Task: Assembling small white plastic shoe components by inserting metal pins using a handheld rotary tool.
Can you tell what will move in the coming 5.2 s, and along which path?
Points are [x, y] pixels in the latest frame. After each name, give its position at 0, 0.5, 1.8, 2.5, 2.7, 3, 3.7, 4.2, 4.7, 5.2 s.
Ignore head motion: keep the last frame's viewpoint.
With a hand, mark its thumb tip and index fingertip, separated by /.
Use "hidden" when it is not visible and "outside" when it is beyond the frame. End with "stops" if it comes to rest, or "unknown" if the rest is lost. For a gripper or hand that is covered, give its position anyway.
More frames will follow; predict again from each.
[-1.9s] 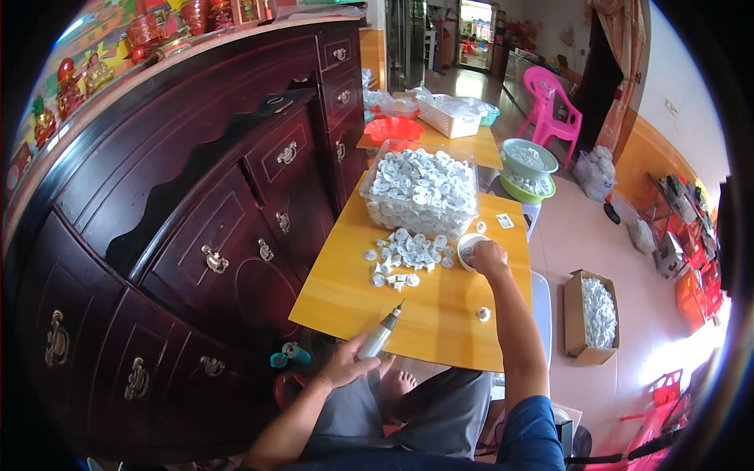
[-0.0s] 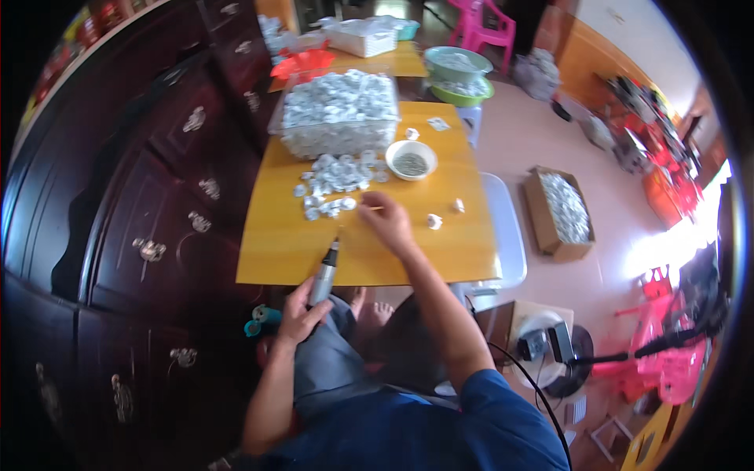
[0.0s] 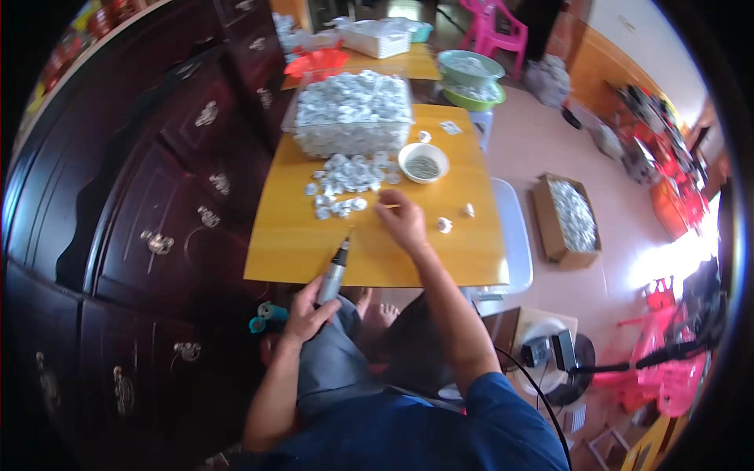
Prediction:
small white plastic component: [392, 178] [384, 178] [365, 229] [362, 231] [362, 232] [361, 233] [361, 234] hidden hidden hidden
right hand: [377, 206]/[381, 195] [385, 188]/[389, 170] [365, 231]/[365, 222] [363, 235]/[361, 222] [363, 236]/[361, 224] [363, 237]/[360, 225] [365, 238]/[361, 228] [435, 223]/[431, 217] [417, 160]/[420, 157] [410, 171]/[414, 166]

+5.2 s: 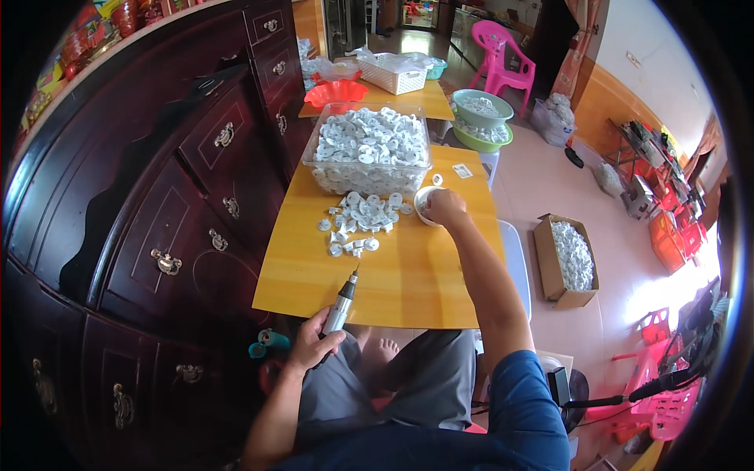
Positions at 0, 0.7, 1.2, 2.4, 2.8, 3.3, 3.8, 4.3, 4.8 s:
silver handheld rotary tool: [341, 306] [342, 311] [341, 313] [343, 310] [342, 310] [347, 311] [355, 316] stops
small white plastic component: hidden hidden hidden [387, 225] [394, 228] [409, 241] [397, 269] [391, 273] [389, 274]
tiny metal pin: hidden [432, 191] [363, 272] [362, 265] [363, 264] [367, 267] [378, 276] [378, 281] hidden
left hand: [344, 334]/[344, 313] [346, 338]/[344, 312] [345, 339]/[341, 313] [347, 339]/[345, 313] [347, 339]/[346, 312] [351, 340]/[348, 313] [359, 340]/[359, 323] [361, 341]/[359, 317] [362, 341]/[358, 316]
right hand: [426, 213]/[430, 208] [433, 196]/[430, 191] [366, 266]/[367, 264] [386, 223]/[398, 211] [392, 232]/[398, 223] [406, 244]/[407, 234] [394, 270]/[393, 263] [387, 274]/[384, 268] [386, 276]/[384, 270]

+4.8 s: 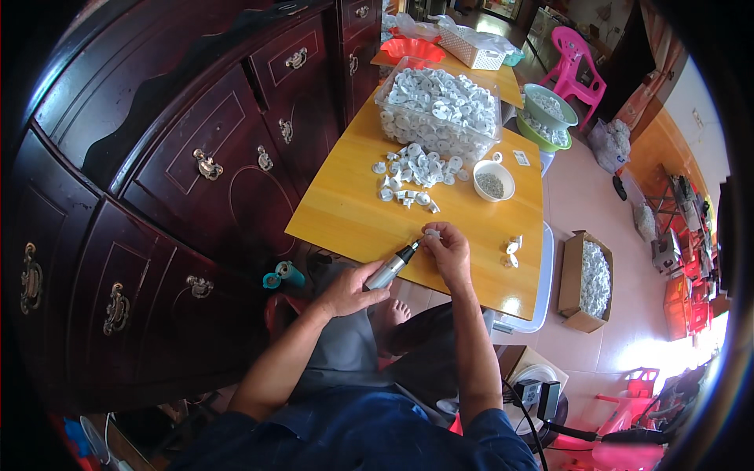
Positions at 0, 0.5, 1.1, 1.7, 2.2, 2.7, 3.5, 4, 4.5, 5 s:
left hand: [390, 293]/[392, 267] [388, 289]/[390, 282] [387, 290]/[392, 277] [384, 290]/[389, 264] [383, 288]/[387, 259] [382, 289]/[387, 261] [385, 289]/[388, 269] [382, 288]/[387, 271] [381, 289]/[386, 271] [380, 288]/[382, 257]
right hand: [428, 236]/[427, 229] [424, 235]/[424, 229] [473, 231]/[473, 225] [489, 185]/[492, 184] [489, 189]/[492, 186] [486, 183]/[488, 181] [422, 218]/[423, 217] [417, 226]/[418, 222] [420, 221]/[420, 219] [437, 206]/[445, 195]

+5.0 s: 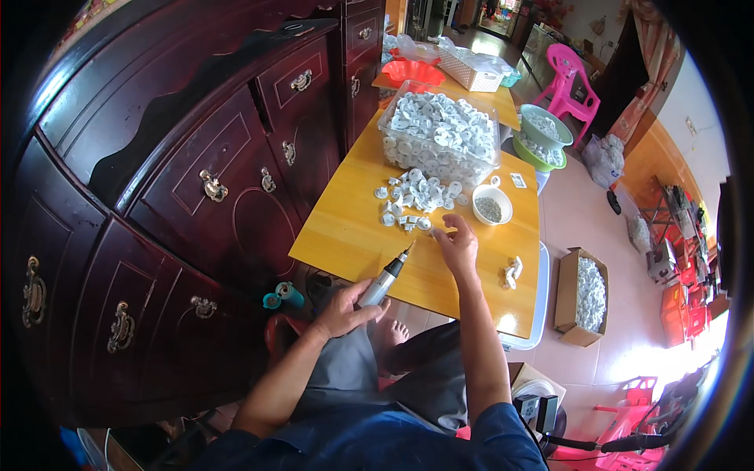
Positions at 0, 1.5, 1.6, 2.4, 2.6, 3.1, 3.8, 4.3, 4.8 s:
small white plastic component: [434, 233] [426, 251] [426, 251] [425, 252] [423, 252] [423, 257] hidden hidden hidden
tiny metal pin: [415, 240] [417, 256] [416, 256] hidden hidden hidden hidden hidden hidden
left hand: [382, 310]/[384, 280] [389, 310]/[388, 301] [390, 310]/[388, 301] [391, 309]/[390, 301] [388, 307]/[389, 302] [389, 309]/[389, 305] [389, 311]/[390, 302] [386, 311]/[387, 285] [385, 309]/[385, 284]
right hand: [436, 230]/[444, 219] [421, 252]/[420, 242] [421, 252]/[420, 242] [420, 253]/[419, 243] [418, 254]/[417, 244] [419, 257]/[417, 248] [496, 240]/[498, 237] [482, 209]/[484, 207] [480, 208]/[483, 205]

